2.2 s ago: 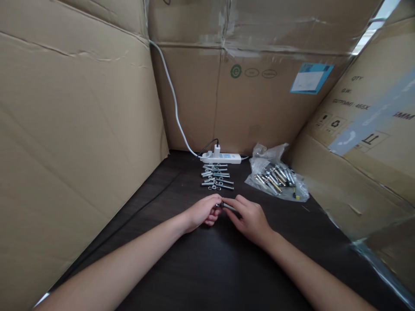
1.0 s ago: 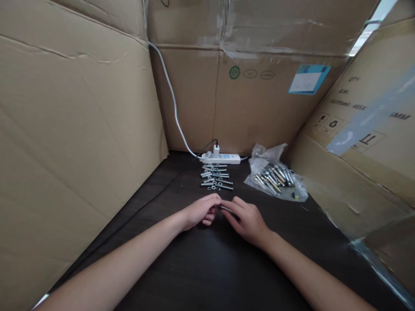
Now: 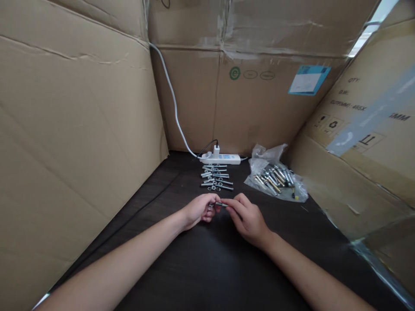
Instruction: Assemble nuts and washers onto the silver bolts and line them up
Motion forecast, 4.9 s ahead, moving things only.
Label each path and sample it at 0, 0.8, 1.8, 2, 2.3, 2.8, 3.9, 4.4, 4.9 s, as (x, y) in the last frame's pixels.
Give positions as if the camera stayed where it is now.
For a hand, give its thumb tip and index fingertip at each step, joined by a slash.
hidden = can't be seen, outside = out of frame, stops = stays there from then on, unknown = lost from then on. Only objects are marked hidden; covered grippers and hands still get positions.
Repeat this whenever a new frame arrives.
silver bolt: (222, 205) (225, 204) (222, 190) (222, 191) (223, 191) stops
left hand: (218, 201)/(220, 205) (227, 202)/(226, 206) (208, 193)/(206, 190) (207, 191)/(207, 188) (214, 202)/(217, 203) (214, 198)/(223, 198) (217, 202)/(222, 201) (220, 206)/(223, 210) (221, 208)/(222, 212)
right hand: (230, 209)/(221, 201) (230, 208)/(221, 195) (230, 192)/(227, 190) (231, 193)/(229, 193) (231, 193)/(230, 192) (231, 194)/(228, 193) (285, 176)/(283, 172) (290, 180)/(289, 178) (279, 176)/(281, 177)

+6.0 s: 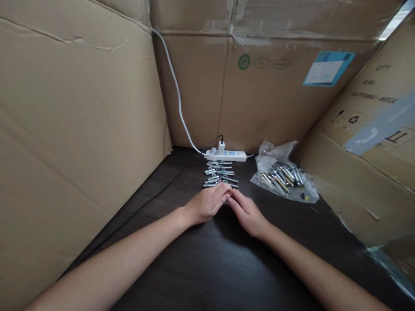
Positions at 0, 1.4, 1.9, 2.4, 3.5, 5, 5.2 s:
left hand: (228, 196)/(232, 196) (211, 191)/(218, 191) (227, 202)/(229, 198) (226, 197)/(230, 193) (224, 197)/(228, 192) (222, 197)/(226, 200) (221, 196)/(227, 194)
right hand: (229, 199)/(226, 203) (237, 191)/(235, 201) (231, 195)/(233, 205) (231, 196)/(235, 205) (232, 197)/(228, 191) stops

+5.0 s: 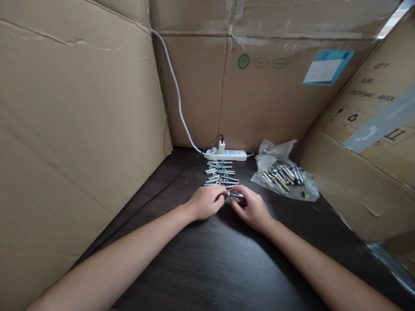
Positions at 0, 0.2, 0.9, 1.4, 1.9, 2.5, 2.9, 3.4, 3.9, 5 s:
left hand: (222, 196)/(226, 199) (222, 195)/(228, 193) (223, 198)/(231, 191) (225, 198)/(230, 192) (226, 195)/(228, 196) (226, 195)/(228, 197) (226, 200)/(228, 196) (227, 199)/(230, 193) (228, 194)/(226, 201) (225, 188)/(221, 199)

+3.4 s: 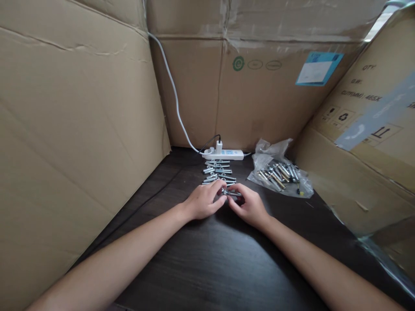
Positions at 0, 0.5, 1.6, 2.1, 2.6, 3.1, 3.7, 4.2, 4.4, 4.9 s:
left hand: (225, 197)/(227, 191) (226, 192)/(224, 199) (222, 186)/(219, 197) (223, 188)/(218, 198) (224, 190)/(220, 196) (224, 187)/(223, 202) (223, 195)/(223, 201) (221, 201)/(225, 199) (226, 193)/(225, 200) (222, 185)/(220, 194)
right hand: (230, 199)/(228, 193) (229, 200)/(227, 194) (232, 197)/(232, 192) (227, 200)/(223, 194) (228, 198)/(224, 192) (226, 199)/(223, 192) (228, 195)/(228, 196) (228, 197)/(227, 197) (228, 198)/(225, 196) (235, 190)/(229, 189)

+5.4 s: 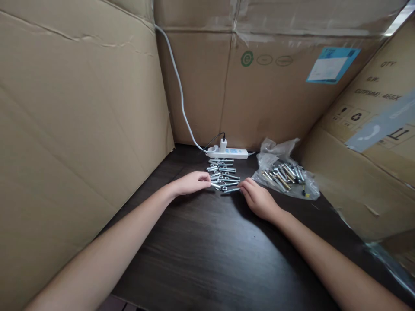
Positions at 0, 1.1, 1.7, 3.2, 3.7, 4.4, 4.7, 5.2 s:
silver flat washer: hidden hidden hidden hidden (211, 208) (214, 204) (214, 204) (215, 199)
left hand: (213, 186)/(210, 188) (210, 192)/(208, 190) (211, 192)/(209, 190) (214, 200)/(218, 204) (214, 196)/(224, 196) (209, 182)/(215, 184) (210, 184)/(214, 188) (214, 196)/(219, 201)
right hand: (241, 189)/(238, 190) (240, 189)/(237, 187) (238, 193)/(235, 193) (234, 197)/(239, 200) (234, 197)/(238, 200) (221, 213)/(218, 214) (228, 204)/(221, 197) (227, 205)/(221, 195)

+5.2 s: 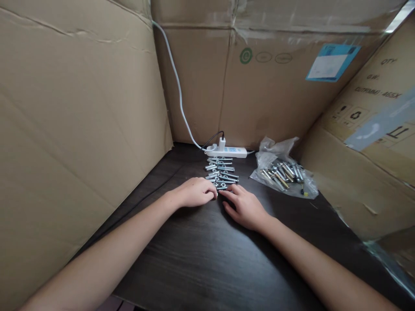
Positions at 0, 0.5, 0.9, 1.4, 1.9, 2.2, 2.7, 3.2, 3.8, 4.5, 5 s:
metal bolt with sleeve and nut: hidden hidden hidden hidden (279, 178) (278, 178) (245, 181) (233, 194) stops
left hand: (212, 194)/(217, 200) (209, 189)/(212, 196) (209, 187)/(212, 194) (209, 188)/(212, 194) (210, 189)/(212, 194) (210, 189)/(213, 194) (219, 189)/(225, 180) (226, 200)/(229, 195) (225, 196)/(229, 192) (225, 194)/(229, 191) (226, 192)/(225, 198)
right hand: (225, 203)/(219, 194) (227, 202)/(223, 197) (279, 172)/(279, 173) (296, 173)/(298, 173) (276, 181)/(281, 183) (275, 181)/(280, 184) (249, 187)/(249, 185) (234, 200)/(233, 199) (233, 199)/(229, 192) stops

